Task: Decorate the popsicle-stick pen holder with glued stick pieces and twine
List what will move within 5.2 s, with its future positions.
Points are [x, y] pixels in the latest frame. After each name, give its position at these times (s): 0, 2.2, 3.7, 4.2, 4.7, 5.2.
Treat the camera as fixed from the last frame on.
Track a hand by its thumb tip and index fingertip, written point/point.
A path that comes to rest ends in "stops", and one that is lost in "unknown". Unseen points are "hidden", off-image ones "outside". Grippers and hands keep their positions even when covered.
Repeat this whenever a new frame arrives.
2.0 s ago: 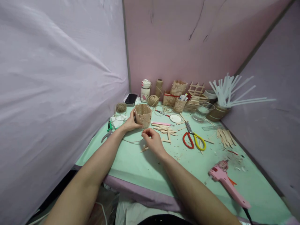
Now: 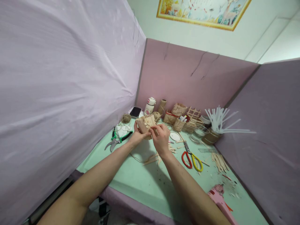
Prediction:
popsicle-stick pen holder: [146, 124] [149, 126] [155, 134] stops
pink hot glue gun: [221, 204] [227, 179] [168, 149] stops
left hand: [151, 133]/[137, 120] [150, 131]/[147, 121] [155, 142]/[146, 125] stops
right hand: [151, 128]/[151, 129] [224, 184]/[221, 182] [169, 157]/[162, 160] [168, 158]/[162, 161] stops

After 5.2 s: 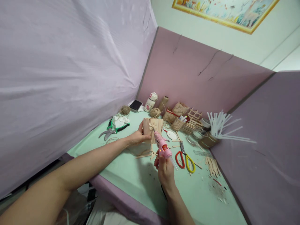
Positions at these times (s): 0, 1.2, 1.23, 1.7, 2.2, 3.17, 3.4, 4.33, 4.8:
popsicle-stick pen holder: [152, 129] [152, 128] [152, 128] [151, 128] [149, 123] [149, 121] [148, 121] [153, 128] [153, 128]
pink hot glue gun: [162, 146] [162, 148] [162, 148] [173, 150] [218, 195] [223, 217] stops
piece of jute twine: [137, 154] [137, 154] [137, 154] [137, 154] [137, 154] [134, 153] [136, 152] [145, 152] [143, 152]
left hand: [152, 136]/[144, 119] [152, 136]/[143, 119] [152, 136]/[144, 119] [151, 136]/[141, 118] [149, 128]/[140, 115] [150, 127]/[139, 114] [150, 127]/[141, 114] [153, 139]/[143, 119] [154, 140]/[143, 119]
right hand: [161, 154]/[155, 158] [162, 155]/[156, 162] [162, 154]/[156, 161] [176, 156]/[162, 160] [216, 196]/[221, 203] [146, 148]/[147, 152] [147, 150]/[147, 152] [158, 137]/[156, 141] [156, 137]/[154, 140]

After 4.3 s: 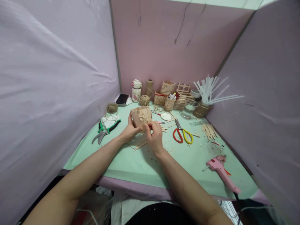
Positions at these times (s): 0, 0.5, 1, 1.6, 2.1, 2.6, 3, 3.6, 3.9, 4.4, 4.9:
piece of jute twine: [133, 144] [133, 145] [134, 145] [134, 146] [134, 146] [134, 146] [135, 145] [135, 145] [136, 144] [133, 144] [136, 138]
right hand: [147, 125]/[146, 128] [146, 124]/[145, 128] [145, 125]/[147, 127] [147, 126]/[144, 120] [147, 126]/[145, 121] [147, 127]/[145, 122] [147, 127]/[144, 124] [153, 125]/[159, 117] [145, 128]/[154, 118] [147, 127]/[156, 118] [145, 128]/[157, 118]

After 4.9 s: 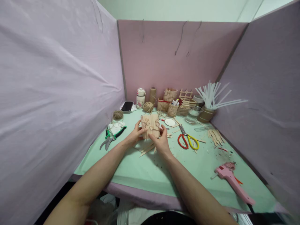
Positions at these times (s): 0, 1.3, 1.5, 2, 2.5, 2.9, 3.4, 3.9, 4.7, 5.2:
popsicle-stick pen holder: [150, 126] [159, 121] [159, 121] [155, 123] [154, 123] [153, 123] stops
piece of jute twine: [142, 143] [142, 127] [139, 121] [143, 128] [141, 123] [139, 126] [138, 123] [137, 125] [140, 127] [146, 129]
left hand: [147, 128]/[142, 119] [145, 131]/[147, 128] [145, 133]/[148, 129] [144, 128]/[142, 127] [141, 123]/[142, 122] [137, 121]/[136, 123] [132, 121]/[130, 119] [133, 121]/[132, 116] [137, 127]/[142, 125] [144, 132]/[146, 128]
right hand: [150, 133]/[161, 124] [159, 127]/[168, 124] [158, 127]/[167, 124] [156, 129]/[163, 126] [156, 129]/[162, 126] [155, 129]/[161, 127] [154, 130]/[160, 127] [156, 130]/[157, 128] [154, 131]/[156, 128] [153, 131]/[156, 128]

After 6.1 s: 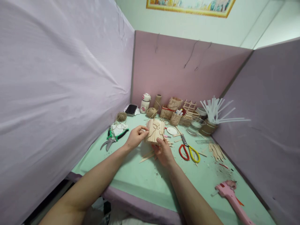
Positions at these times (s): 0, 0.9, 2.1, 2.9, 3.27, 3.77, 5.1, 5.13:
popsicle-stick pen holder: [156, 131] [156, 130] [153, 133] [154, 131] [152, 132] [152, 131] [145, 125] [144, 125]
piece of jute twine: [149, 131] [147, 130] [147, 134] hidden hidden hidden [149, 139] [149, 139]
left hand: [149, 131]/[148, 131] [146, 133]/[146, 134] [147, 130]/[144, 134] [150, 130]/[149, 125] [150, 130]/[149, 125] [148, 128]/[151, 125] [141, 124]/[139, 120] [141, 124]/[139, 120]
right hand: [157, 137]/[159, 134] [157, 137]/[159, 134] [155, 139]/[157, 135] [157, 139]/[159, 133] [156, 139]/[158, 133] [158, 139]/[161, 132] [146, 145]/[149, 140] [146, 145]/[148, 141]

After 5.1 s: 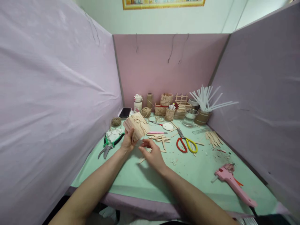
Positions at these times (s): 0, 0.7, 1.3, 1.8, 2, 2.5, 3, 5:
popsicle-stick pen holder: [137, 126] [135, 125] [130, 124] [131, 125] [131, 125] [134, 126] [136, 127] [140, 128]
piece of jute twine: [143, 140] [133, 143] [135, 136] [137, 142] [146, 139] [145, 142] [140, 147] [138, 155]
left hand: [133, 127]/[131, 123] [131, 125]/[130, 123] [132, 126]/[125, 124] [130, 126]/[125, 125] [129, 126]/[125, 124] [134, 127]/[127, 125] [135, 128]/[130, 125] [141, 130]/[126, 123]
right hand: [140, 146]/[142, 142] [133, 148]/[132, 151] [133, 133]/[134, 133] [137, 127]/[136, 126] [142, 125]/[143, 125] [147, 127]/[149, 129] [146, 129]/[151, 128] unknown

